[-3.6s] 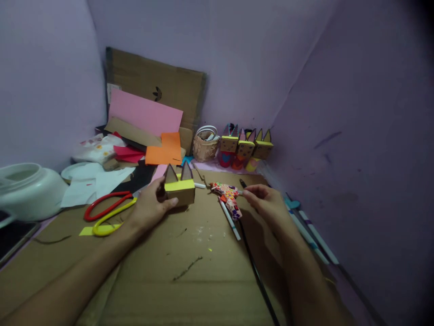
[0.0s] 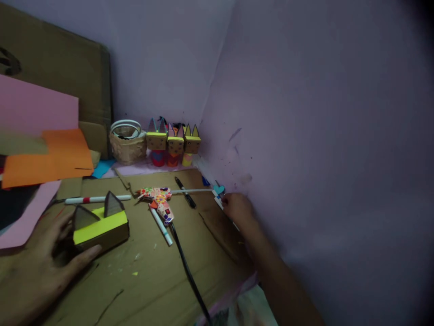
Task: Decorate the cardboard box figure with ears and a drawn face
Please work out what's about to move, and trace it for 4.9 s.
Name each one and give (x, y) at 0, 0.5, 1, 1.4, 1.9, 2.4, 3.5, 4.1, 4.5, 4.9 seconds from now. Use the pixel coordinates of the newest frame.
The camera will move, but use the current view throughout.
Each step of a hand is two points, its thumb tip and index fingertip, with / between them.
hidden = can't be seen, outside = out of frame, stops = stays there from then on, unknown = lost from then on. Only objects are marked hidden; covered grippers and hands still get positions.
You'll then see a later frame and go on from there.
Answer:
cardboard box figure with ears and yellow top: (102, 231) (103, 231) (95, 231) (106, 236) (105, 234) (105, 229) (105, 229) (105, 229) (105, 229) (106, 223)
white marker with blue band: hidden hidden hidden (231, 209) (233, 208) (163, 272) (126, 322) (184, 265) (177, 236) (149, 194)
white marker cap: hidden hidden hidden (219, 189) (221, 184) (148, 237) (101, 321) (98, 279) (79, 305) (79, 305)
left hand: (98, 230)/(81, 205) (98, 233)/(83, 210) (89, 239)/(81, 211) (96, 250)/(94, 219) (95, 250)/(91, 220) (40, 263)/(35, 234) (83, 322)/outside (80, 280)/(80, 292) (69, 249)/(57, 236) (102, 231)/(102, 209)
right hand: (225, 202)/(223, 203) (219, 204)/(221, 200) (218, 204)/(221, 202) (218, 205)/(220, 205) (220, 193)/(224, 195) (136, 256)/(134, 277) outside (176, 254)/(180, 269) (165, 228)/(162, 210) (146, 209)/(148, 188)

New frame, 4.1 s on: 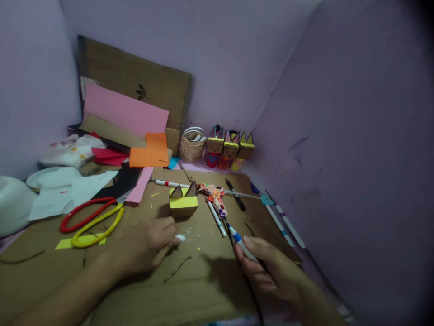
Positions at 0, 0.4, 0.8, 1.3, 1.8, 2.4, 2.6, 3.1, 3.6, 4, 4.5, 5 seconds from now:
cardboard box figure with ears and yellow top: (183, 205) (183, 205) (184, 200) (189, 206) (187, 204) (189, 209) (193, 214) (194, 216) (194, 216) (199, 218) (199, 220) (193, 212)
white marker with blue band: (248, 252) (240, 226) (219, 184) (209, 192) (231, 199) (238, 200) (231, 197) (228, 202) (228, 205) (227, 203) (228, 205) (238, 192)
white marker cap: (180, 238) (169, 251) stops
left hand: (172, 234)/(170, 242) (166, 210)/(160, 200) (184, 204)/(179, 189) (190, 212)/(192, 195) (188, 208)/(186, 195) (189, 218)/(187, 197) (191, 222)/(189, 198) (190, 225)/(188, 201) (189, 227)/(188, 202) (195, 233)/(195, 207) (195, 236)/(195, 209) (193, 221)/(190, 198)
right hand: (245, 238)/(243, 255) (234, 214)/(226, 200) (218, 195)/(217, 180) (194, 208)/(205, 186) (228, 190)/(215, 194) (223, 190)/(224, 184) (213, 192)/(218, 183) (206, 200)/(213, 191) (206, 201)/(213, 195) (203, 207)/(213, 191) (200, 209)/(209, 199) (224, 185)/(226, 184)

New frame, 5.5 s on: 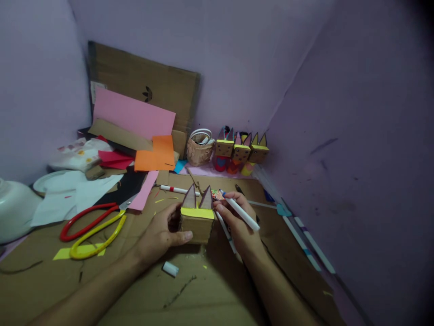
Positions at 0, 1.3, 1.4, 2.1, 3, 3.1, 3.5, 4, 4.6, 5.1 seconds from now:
white marker with blue band: (240, 212) (229, 232) stops
right hand: (217, 205)/(225, 198) (201, 224)/(201, 226) (202, 222)/(202, 225) stops

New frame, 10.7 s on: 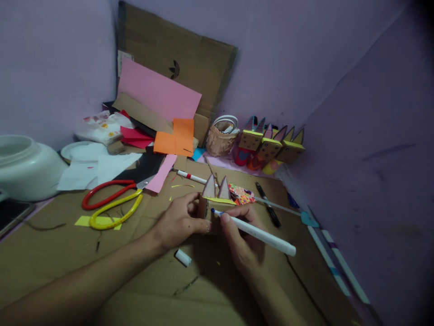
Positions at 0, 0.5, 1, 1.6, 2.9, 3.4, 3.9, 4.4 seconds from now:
cardboard box figure with ears and yellow top: (218, 211) (218, 211) (218, 212) (208, 209) stops
white marker with blue band: (256, 232) (257, 232) (293, 243) (283, 228) (271, 234) (268, 236) stops
left hand: (219, 231)/(217, 201) (217, 228)/(216, 201) (212, 226)/(214, 201) (214, 220)/(206, 197) stops
right hand: (223, 215)/(225, 221) (223, 214)/(225, 220) (263, 204)/(256, 199) (254, 202)/(244, 195) (243, 211)/(241, 224) (239, 212)/(239, 226) stops

